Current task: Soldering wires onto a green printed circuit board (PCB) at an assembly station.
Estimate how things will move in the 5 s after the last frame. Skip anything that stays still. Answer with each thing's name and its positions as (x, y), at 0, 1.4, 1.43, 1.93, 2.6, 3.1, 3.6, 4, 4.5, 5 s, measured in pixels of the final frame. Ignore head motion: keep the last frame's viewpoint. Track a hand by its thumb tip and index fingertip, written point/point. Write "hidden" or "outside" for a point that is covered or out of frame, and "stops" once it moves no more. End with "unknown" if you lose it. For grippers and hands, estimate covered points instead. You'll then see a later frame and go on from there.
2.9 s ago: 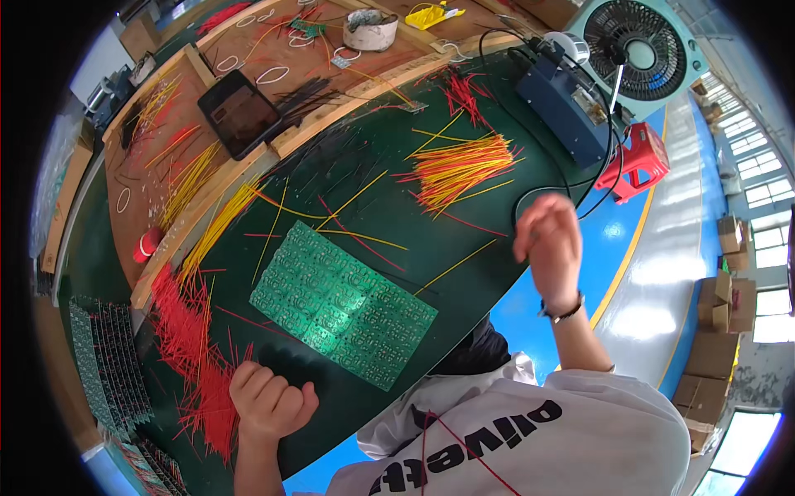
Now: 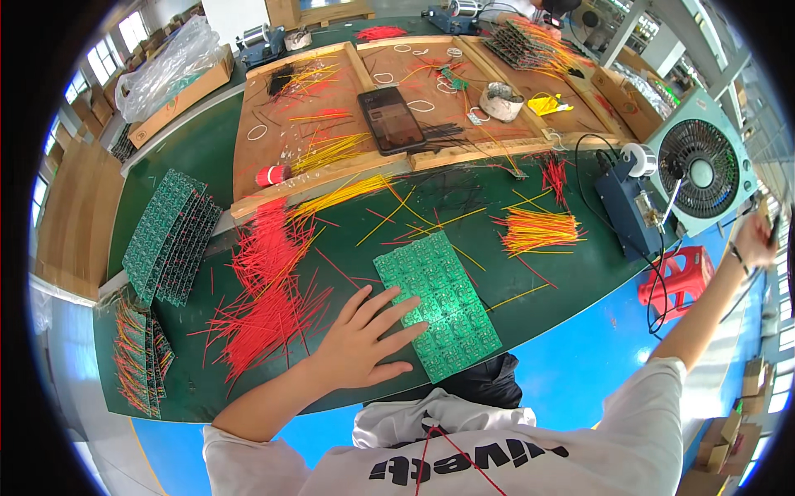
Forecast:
soldering iron with solder feed tube: (773, 231) (477, 207) (476, 206) (485, 205) (485, 206) (484, 207) (485, 206) (482, 211) (481, 196) (472, 199)
left hand: (408, 367)/(424, 326) (406, 365)/(407, 336) (405, 366)/(406, 338) (384, 357)/(356, 367) unknown
right hand: (778, 241)/(770, 235) (516, 186)/(498, 203) (516, 186)/(498, 203) (518, 183)/(506, 203) unknown

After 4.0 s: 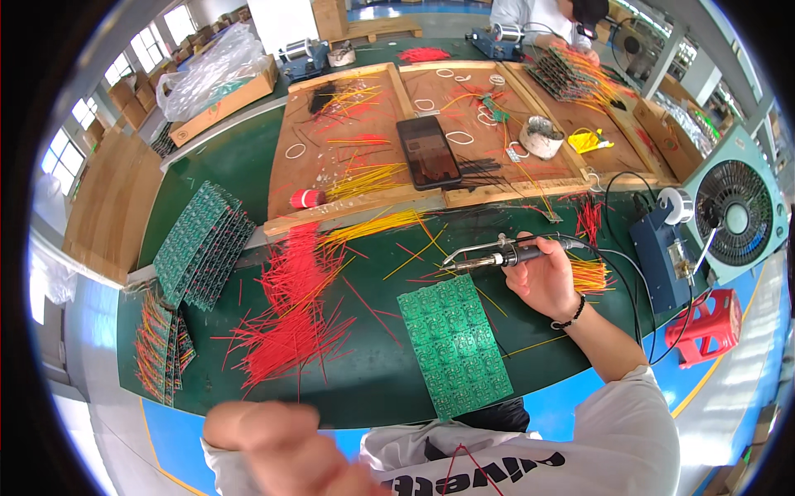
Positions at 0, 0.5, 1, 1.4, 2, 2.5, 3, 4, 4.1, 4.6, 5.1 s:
soldering iron with solder feed tube: (509, 257) (510, 241) (500, 245) (509, 246) (500, 245) (507, 246) stops
bunch of red wires: hidden hidden hidden hidden hidden hidden hidden (289, 339) (288, 338) (284, 336) (256, 317)

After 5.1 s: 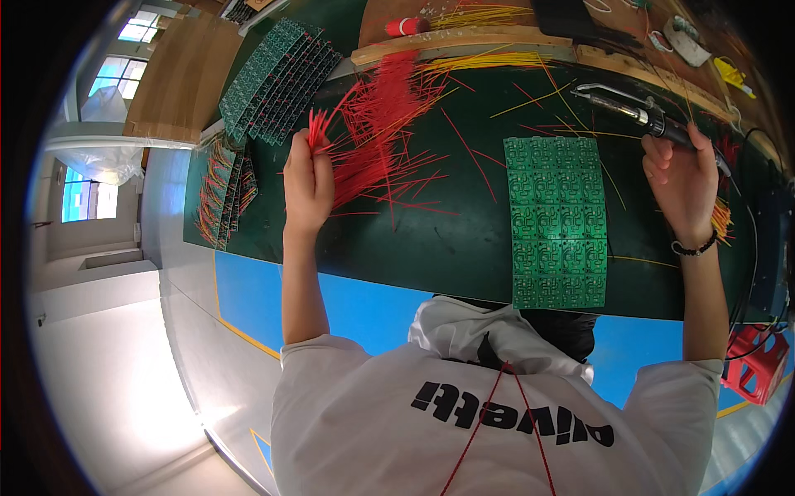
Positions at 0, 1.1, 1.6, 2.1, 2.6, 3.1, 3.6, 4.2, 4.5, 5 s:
bunch of red wires: (327, 146) (303, 181) (303, 179) (304, 183) (371, 166) (356, 148) (284, 159) (334, 200) (331, 219) (301, 450)
left hand: (319, 151)/(324, 141) (291, 149)/(301, 160) (303, 142)/(311, 170) (305, 150)/(308, 186) (394, 170)/(380, 167) (375, 150)/(370, 151) (269, 142)/(277, 136) (347, 176)/(351, 210) (354, 192)/(355, 228) (471, 329)/(504, 369)

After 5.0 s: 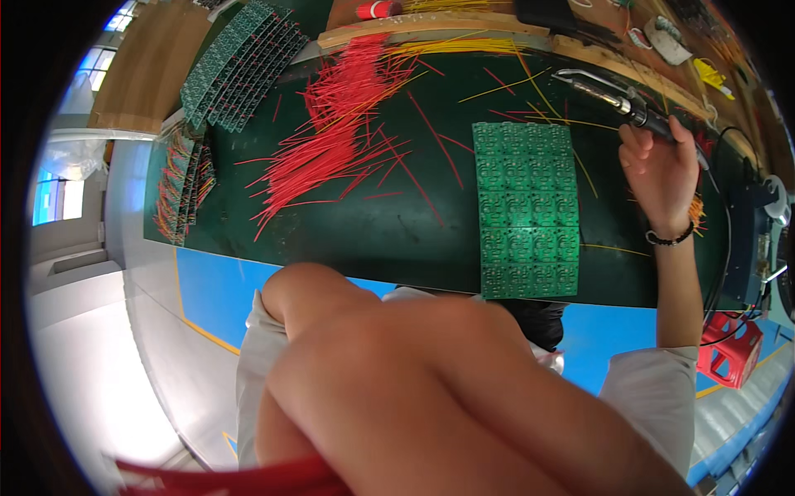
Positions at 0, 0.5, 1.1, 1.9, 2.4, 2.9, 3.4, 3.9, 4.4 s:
soldering iron with solder feed tube: (636, 112) (630, 110) (630, 110) (608, 124) (601, 130) (613, 156) (613, 162) stops
bunch of red wires: (267, 479) (192, 458) (434, 189) (451, 170) (454, 182) stops
left hand: (456, 323)/(497, 368) (419, 489)/outside (445, 202)/(451, 174) (465, 138)/(465, 130) (463, 144)/(464, 132) stops
right hand: (672, 118)/(652, 144) (669, 114)/(651, 139) (672, 117)/(653, 142) (644, 128)/(619, 141) (628, 130)/(614, 125) (646, 143)/(624, 141) stops

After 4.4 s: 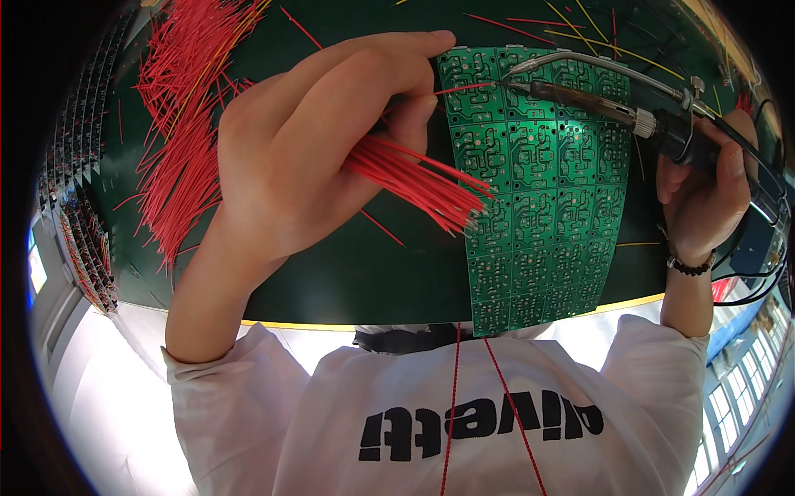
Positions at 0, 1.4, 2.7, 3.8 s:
soldering iron with solder feed tube: (668, 131) (685, 96) (693, 87) (694, 106)
bunch of red wires: (404, 176) (166, 173) (321, 57) (365, 155)
single red wire: (453, 89) (405, 105) (405, 105) (510, 61)
left hand: (411, 84)/(404, 80) (222, 36)/outside (410, 25)/(430, 6) (475, 73)/(508, 35)
right hand: (734, 141)/(685, 108) (746, 119)/(706, 90) (737, 112)/(707, 101) (738, 125)/(714, 109)

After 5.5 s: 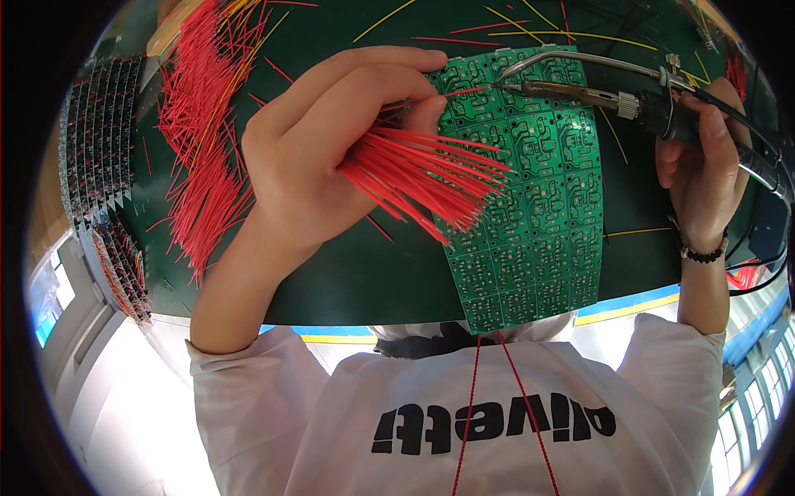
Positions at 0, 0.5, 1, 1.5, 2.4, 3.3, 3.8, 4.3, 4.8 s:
green printed circuit board panel: (522, 188) (522, 188) (521, 191) (473, 183) (503, 231) (503, 231) (503, 231) (503, 231) (510, 230)
soldering iron with solder feed tube: hidden (666, 106) (663, 101) (655, 91) (660, 89) (668, 69) (695, 78) (707, 124) (687, 152)
bunch of red wires: (407, 170) (406, 171) (405, 160) (285, 141) hidden hidden (404, 89) (426, 183) (452, 213)
single red wire: (453, 94) (451, 95) (444, 94) (332, 104) (280, 125) (280, 125) (368, 122) (466, 130) (486, 141)
left hand: (416, 95)/(420, 85) (415, 95)/(420, 85) (406, 92)/(404, 81) (291, 138)/(291, 102) (118, 53)/(140, 35) (62, 283)/(77, 227) (433, 121)/(424, 88) (425, 143)/(434, 111) (460, 148)/(473, 127)

